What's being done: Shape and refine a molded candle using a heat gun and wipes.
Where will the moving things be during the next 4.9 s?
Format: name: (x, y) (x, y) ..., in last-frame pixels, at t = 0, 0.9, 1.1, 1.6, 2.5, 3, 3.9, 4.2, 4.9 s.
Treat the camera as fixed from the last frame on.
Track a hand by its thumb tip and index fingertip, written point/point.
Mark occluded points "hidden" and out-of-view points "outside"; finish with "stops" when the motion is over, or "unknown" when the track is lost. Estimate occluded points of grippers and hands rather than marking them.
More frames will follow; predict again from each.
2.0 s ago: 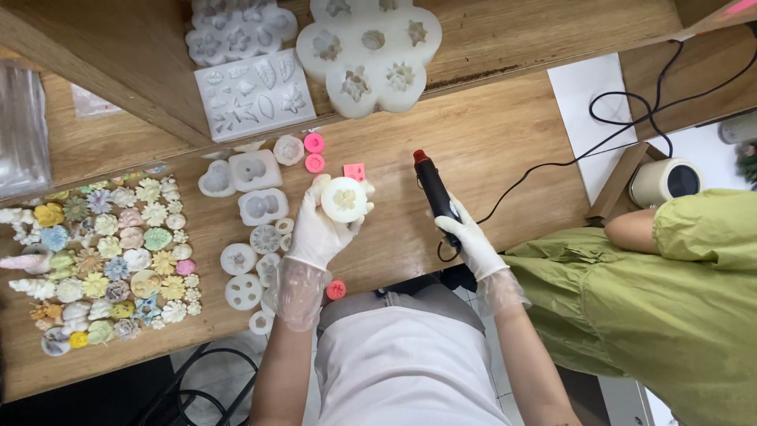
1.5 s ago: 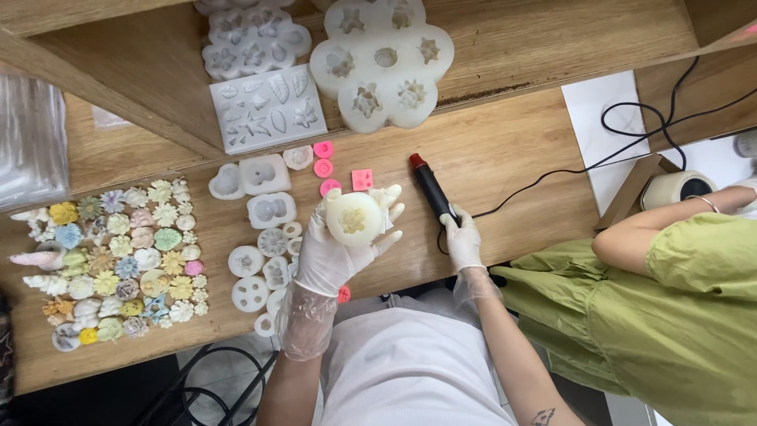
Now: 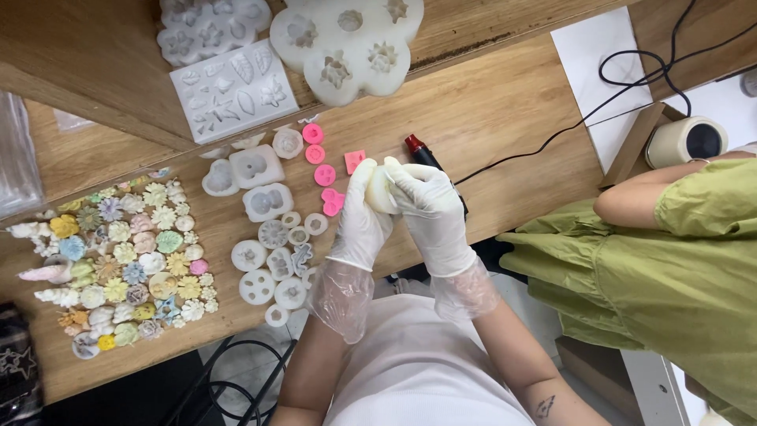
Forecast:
round white silicone candle mold: (381, 191) (391, 194) (390, 194) (383, 192) (387, 174) (374, 158) (376, 153) (373, 156) (379, 159)
small crumpled white wipe: hidden (433, 184) (413, 187) (434, 186) (417, 186) (424, 189) (405, 171) (407, 175) (417, 160)
left hand: (362, 166)/(378, 164) (367, 166)/(401, 172) (364, 167)/(390, 167) (356, 165)/(394, 170) (350, 150)/(381, 139) (336, 140)/(363, 125) (334, 140)/(362, 121) (333, 147)/(362, 126) (338, 144)/(364, 127)
right hand: (393, 187)/(390, 163) (435, 175)/(440, 166) (412, 184)/(418, 164) (431, 175)/(432, 171) (414, 192)/(415, 176) (421, 200)/(426, 193) (407, 181)/(417, 170) (404, 166)/(414, 163) (412, 160)/(423, 148)

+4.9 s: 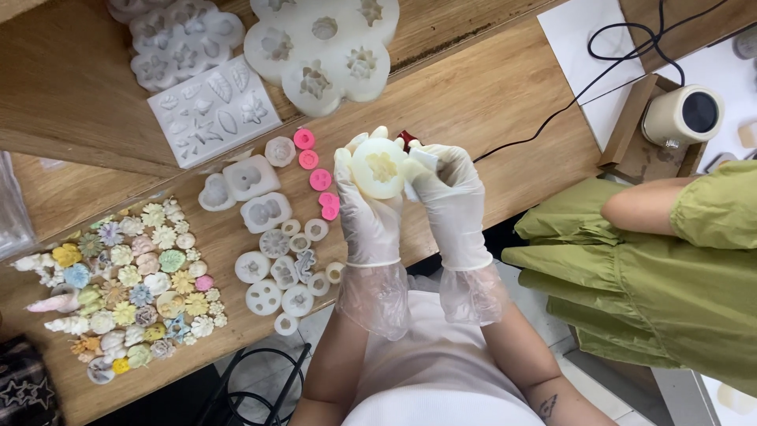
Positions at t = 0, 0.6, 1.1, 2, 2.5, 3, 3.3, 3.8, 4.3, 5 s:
round white silicone candle mold: (380, 168) (392, 179) (395, 199) (401, 194) (406, 202) (404, 201) (421, 207) (412, 201) (411, 203) (404, 207)
small crumpled white wipe: (419, 166) (440, 183) (439, 183) (454, 198) (464, 181) (458, 186) (502, 160) (493, 160) (494, 148) (505, 147)
left hand: (336, 157)/(361, 137) (352, 159)/(383, 145) (364, 165)/(395, 161) (367, 165)/(392, 166) (374, 170)/(401, 170) (376, 171)/(395, 177) (392, 168)/(423, 175) (385, 169)/(408, 173) (387, 170)/(406, 176) (382, 167)/(411, 174)
right hand: (413, 166)/(423, 153) (442, 154)/(452, 155) (430, 166)/(440, 160) (422, 175)/(436, 177) (431, 154)/(446, 158) (421, 176)/(435, 180) (464, 155)/(481, 163) (436, 170)/(451, 178) (434, 158)/(450, 166) (450, 161)/(470, 163)

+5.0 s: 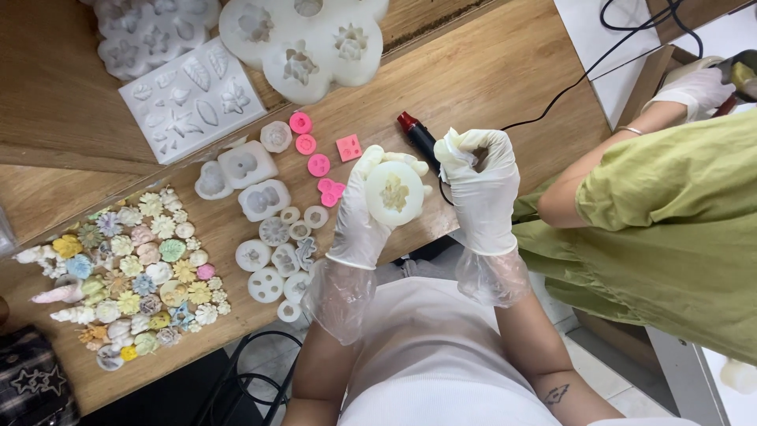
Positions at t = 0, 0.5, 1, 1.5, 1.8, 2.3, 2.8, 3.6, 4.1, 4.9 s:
round white silicone candle mold: (394, 193) (379, 181) (328, 207) (315, 237) (313, 257) hidden hidden (290, 172) (285, 172) (295, 170)
black heat gun with red nozzle: (427, 146) (427, 146) (427, 146) (427, 146) (427, 146) (412, 157) (409, 135) (391, 187) (375, 196) (368, 189)
small crumpled white wipe: (450, 150) (429, 174) (383, 185) (354, 210) (356, 217) (347, 229) stops
left hand: (369, 151)/(401, 158) (337, 161)/(381, 153) (299, 200)/(328, 189) (288, 238)/(299, 218) (289, 248)/(301, 240) (305, 373)/(282, 347) unknown
right hand: (441, 144)/(462, 146) (439, 152)/(441, 143) (406, 169)/(394, 165) (372, 201)/(364, 185) (371, 206)/(369, 184) (423, 185)/(434, 154) (423, 173)/(433, 155) (415, 226)/(394, 183) (393, 222)/(376, 188) (379, 222)/(370, 183)

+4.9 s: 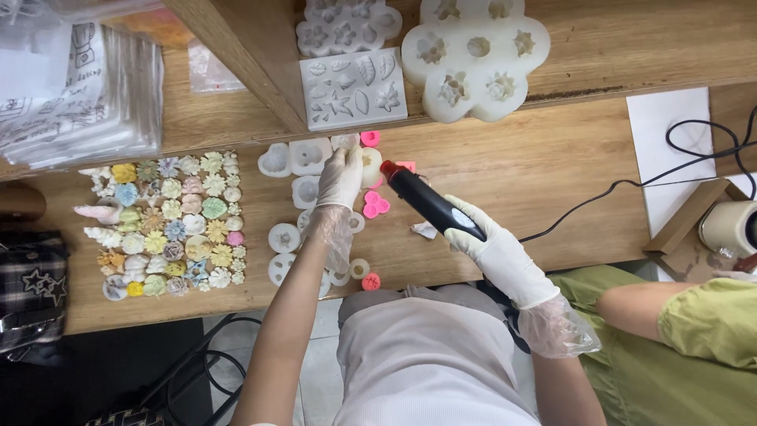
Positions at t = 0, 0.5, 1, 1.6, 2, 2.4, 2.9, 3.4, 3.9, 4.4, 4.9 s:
black heat gun with red nozzle: (433, 207) (431, 213) (430, 216) (437, 210) (430, 221) (422, 229) (433, 214) (428, 222) (425, 222) (431, 217) (435, 215)
right hand: (448, 237)/(448, 202) (443, 245)/(445, 210) (446, 243)/(448, 209) (449, 241)/(449, 209) (451, 246)/(449, 214) (442, 252)/(441, 218) (447, 249)/(446, 211) (446, 254)/(447, 212) (442, 255)/(442, 213) (444, 255)/(445, 213) (443, 250)/(448, 209)

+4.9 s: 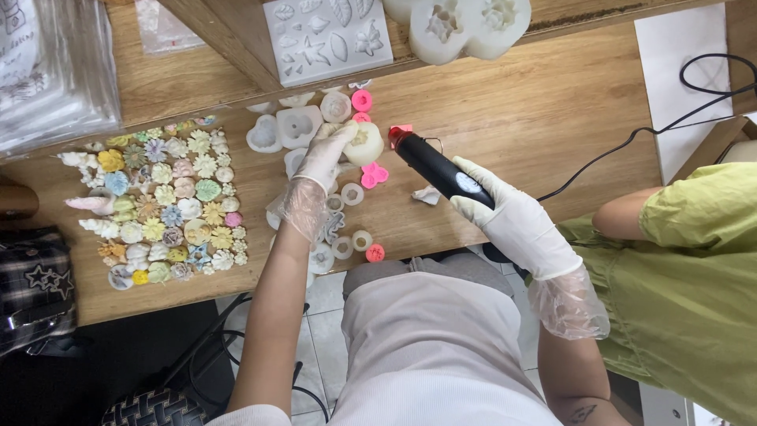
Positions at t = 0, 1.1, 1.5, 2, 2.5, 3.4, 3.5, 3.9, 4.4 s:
round white silicone candle mold: (364, 142) (346, 156) (342, 152) (341, 150) (352, 152) (342, 146) (340, 142) (338, 139) (327, 148)
black heat gun with red nozzle: (441, 173) (435, 194) (433, 189) (420, 197) (431, 190) (431, 174) (428, 174) (416, 189) (428, 186)
left hand: (352, 124)/(358, 126) (345, 150)/(348, 138) (335, 149)/(337, 136) (333, 140)/(339, 134) (343, 141)/(352, 133) (335, 134)/(336, 134) (332, 130)/(333, 133) (332, 130)/(319, 129) (315, 143)/(317, 138)
right hand: (454, 207)/(455, 164) (456, 229)/(449, 187) (451, 223)/(442, 183) (443, 225)/(436, 184) (452, 222)/(445, 180) (454, 207)/(443, 169) (450, 205)/(440, 165) (441, 212)/(433, 171) (459, 213)/(446, 176)

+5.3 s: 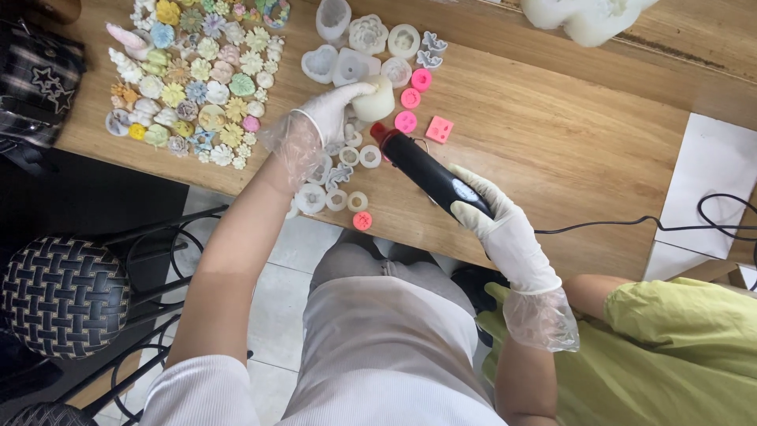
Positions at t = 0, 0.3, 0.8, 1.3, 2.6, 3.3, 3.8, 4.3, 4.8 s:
round white silicone candle mold: (374, 98) (369, 103) (368, 111) (367, 132) (410, 175) (414, 147) (426, 117) (450, 123) (474, 151)
black heat gun with red nozzle: (431, 176) (430, 176) (444, 167) (492, 167) (529, 179) stops
small crumpled white wipe: (432, 194) (432, 194) (432, 194) (432, 194) (443, 199) (429, 139) (443, 124) (453, 154) (505, 177)
left hand: (369, 85)/(375, 91) (367, 86)/(373, 101) (366, 103)/(377, 100) (371, 129)/(377, 119) (396, 169)/(409, 164) (404, 141)/(411, 129) (425, 119)/(435, 99) (434, 113)/(454, 105) (460, 139)/(473, 132)
right hand: (454, 206)/(459, 169) (456, 207)/(461, 168) (460, 211)/(465, 170) (505, 200)/(496, 181) (445, 197)/(448, 193) (435, 143)/(436, 118) (446, 136)/(448, 113) (453, 163)/(453, 148) (504, 189)/(517, 175)

